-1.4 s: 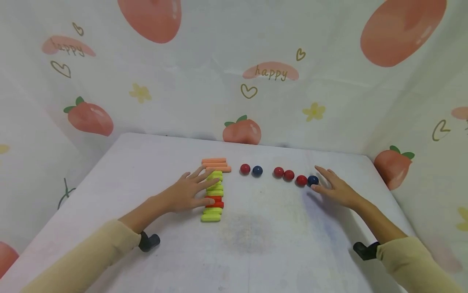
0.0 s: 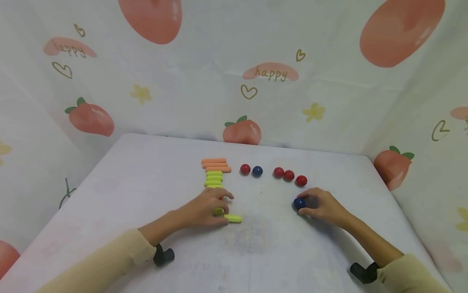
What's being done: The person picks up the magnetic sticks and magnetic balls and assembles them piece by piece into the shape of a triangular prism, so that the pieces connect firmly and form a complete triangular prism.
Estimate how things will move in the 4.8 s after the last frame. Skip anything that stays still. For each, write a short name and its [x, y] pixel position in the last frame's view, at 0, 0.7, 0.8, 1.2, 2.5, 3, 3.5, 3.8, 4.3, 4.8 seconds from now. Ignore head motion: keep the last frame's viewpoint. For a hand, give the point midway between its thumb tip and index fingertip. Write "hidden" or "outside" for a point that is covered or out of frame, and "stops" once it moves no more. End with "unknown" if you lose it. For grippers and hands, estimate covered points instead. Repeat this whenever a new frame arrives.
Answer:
blue magnetic ball: [299, 204] [279, 207] [276, 207] [275, 206] [277, 204] [277, 206] [276, 209] stops
yellow magnetic stick: [233, 219] [256, 205] [259, 204] [261, 205] [264, 198] stops
red magnetic ball: [245, 169] [245, 169] [245, 169] [245, 169] [246, 186] [250, 195] stops
yellow magnetic stick: [217, 212] [217, 212] [217, 212] [217, 212] [217, 212] [217, 212] [217, 212] [215, 211] [214, 213] [227, 210]
left hand: [225, 221] [251, 206] [252, 206] [254, 202] [244, 187] [247, 195] [235, 197] [215, 210] [206, 217] [219, 212]
right hand: [298, 206] [276, 210] [274, 210] [272, 210] [274, 207] [272, 207] [273, 211] stops

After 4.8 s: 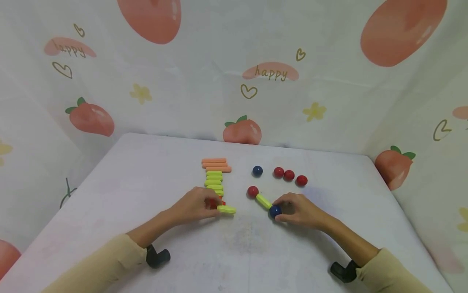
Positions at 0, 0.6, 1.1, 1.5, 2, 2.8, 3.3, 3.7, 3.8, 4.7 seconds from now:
yellow magnetic stick: [227, 210] [258, 213] stops
red magnetic stick: [216, 204] [216, 204] [216, 204] [216, 204] [216, 204] [222, 205] [246, 197] stops
left hand: [219, 212] [251, 214] [253, 215] [240, 206] [226, 195] [221, 207] [244, 196] [249, 191] [251, 185] [254, 175]

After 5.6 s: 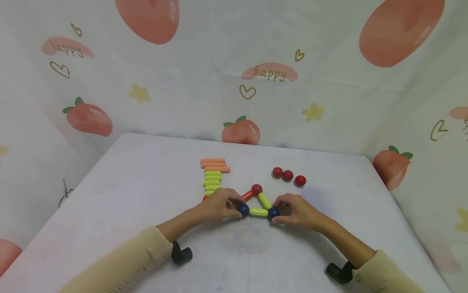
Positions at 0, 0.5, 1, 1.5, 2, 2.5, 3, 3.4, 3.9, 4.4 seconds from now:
red magnetic stick: [205, 198] [205, 198] [205, 198] [205, 198] [205, 198] [210, 199] [213, 200] [235, 188] [263, 178] [263, 179]
left hand: [242, 212] [242, 213] [242, 213] [243, 213] [245, 211] [225, 195] [209, 204] [231, 189] [262, 180] [235, 180]
right hand: [270, 216] [255, 191] [254, 189] [256, 188] [261, 189] [271, 208] stops

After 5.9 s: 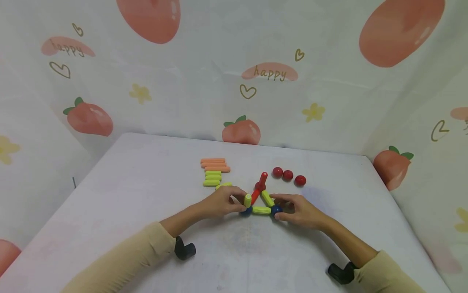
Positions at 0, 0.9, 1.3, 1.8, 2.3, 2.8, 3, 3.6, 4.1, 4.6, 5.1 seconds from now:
red magnetic ball: [300, 181] [300, 179] [278, 166] [266, 171] stops
red magnetic ball: [288, 176] [288, 176] [288, 175] [288, 175] [288, 174] [287, 164] [272, 172] [251, 192] stops
left hand: [246, 207] [244, 212] [244, 212] [244, 212] [245, 212] [245, 211] [244, 211] [245, 211] [238, 199] [210, 168] [204, 173]
right hand: [271, 208] [298, 178] [277, 166] [273, 165] [286, 176] [283, 166] [268, 175] [250, 196] [270, 208] stops

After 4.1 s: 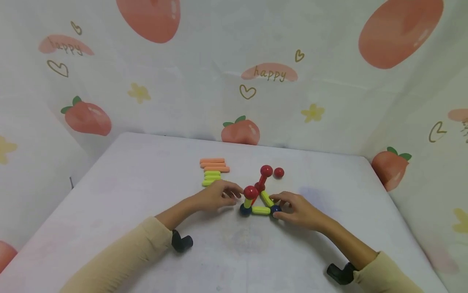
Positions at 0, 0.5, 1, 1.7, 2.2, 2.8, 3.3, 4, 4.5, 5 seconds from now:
long orange magnetic stick: [216, 169] [216, 169] [211, 170] [220, 163] [252, 177] [257, 184] stops
left hand: [238, 199] [209, 168] [203, 173] [219, 172] [249, 188] [252, 196] [254, 183] [254, 174] [219, 182] [226, 186]

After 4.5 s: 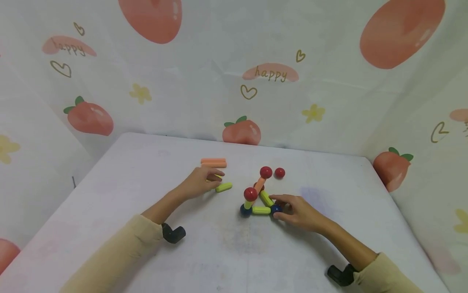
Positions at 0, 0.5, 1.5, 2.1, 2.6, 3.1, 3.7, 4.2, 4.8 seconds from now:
blue magnetic ball: [276, 211] [276, 211] [276, 211] [276, 211] [276, 211] [274, 214] [262, 212] stops
red magnetic ball: [262, 189] [262, 189] hidden hidden hidden [266, 188] [276, 188] stops
yellow magnetic stick: [261, 210] [261, 210] [261, 210] [261, 210] [261, 210] [260, 210] [254, 199] stops
blue magnetic ball: [246, 210] [246, 210] [246, 210] [246, 210] [246, 210] [246, 206] [247, 189] stops
yellow magnetic stick: [248, 204] [248, 204] [248, 204] [248, 204] [248, 204] [246, 199] [249, 181] stops
red magnetic ball: [266, 173] [266, 173] [266, 173] [266, 173] [266, 173] [271, 173] [281, 175] stops
red magnetic ball: [250, 194] [250, 194] [250, 194] [250, 194] [250, 194] [247, 188] [251, 170] stops
yellow magnetic stick: [224, 187] [228, 187] [257, 181] [257, 182] [257, 182] [260, 179] [266, 172] stops
left hand: [220, 182] [227, 186] [257, 178] [255, 179] [242, 188] [247, 202] [245, 182] [214, 175] [218, 191]
right hand: [269, 209] [269, 209] [269, 209] [269, 209] [269, 209] [271, 206] [273, 190] stops

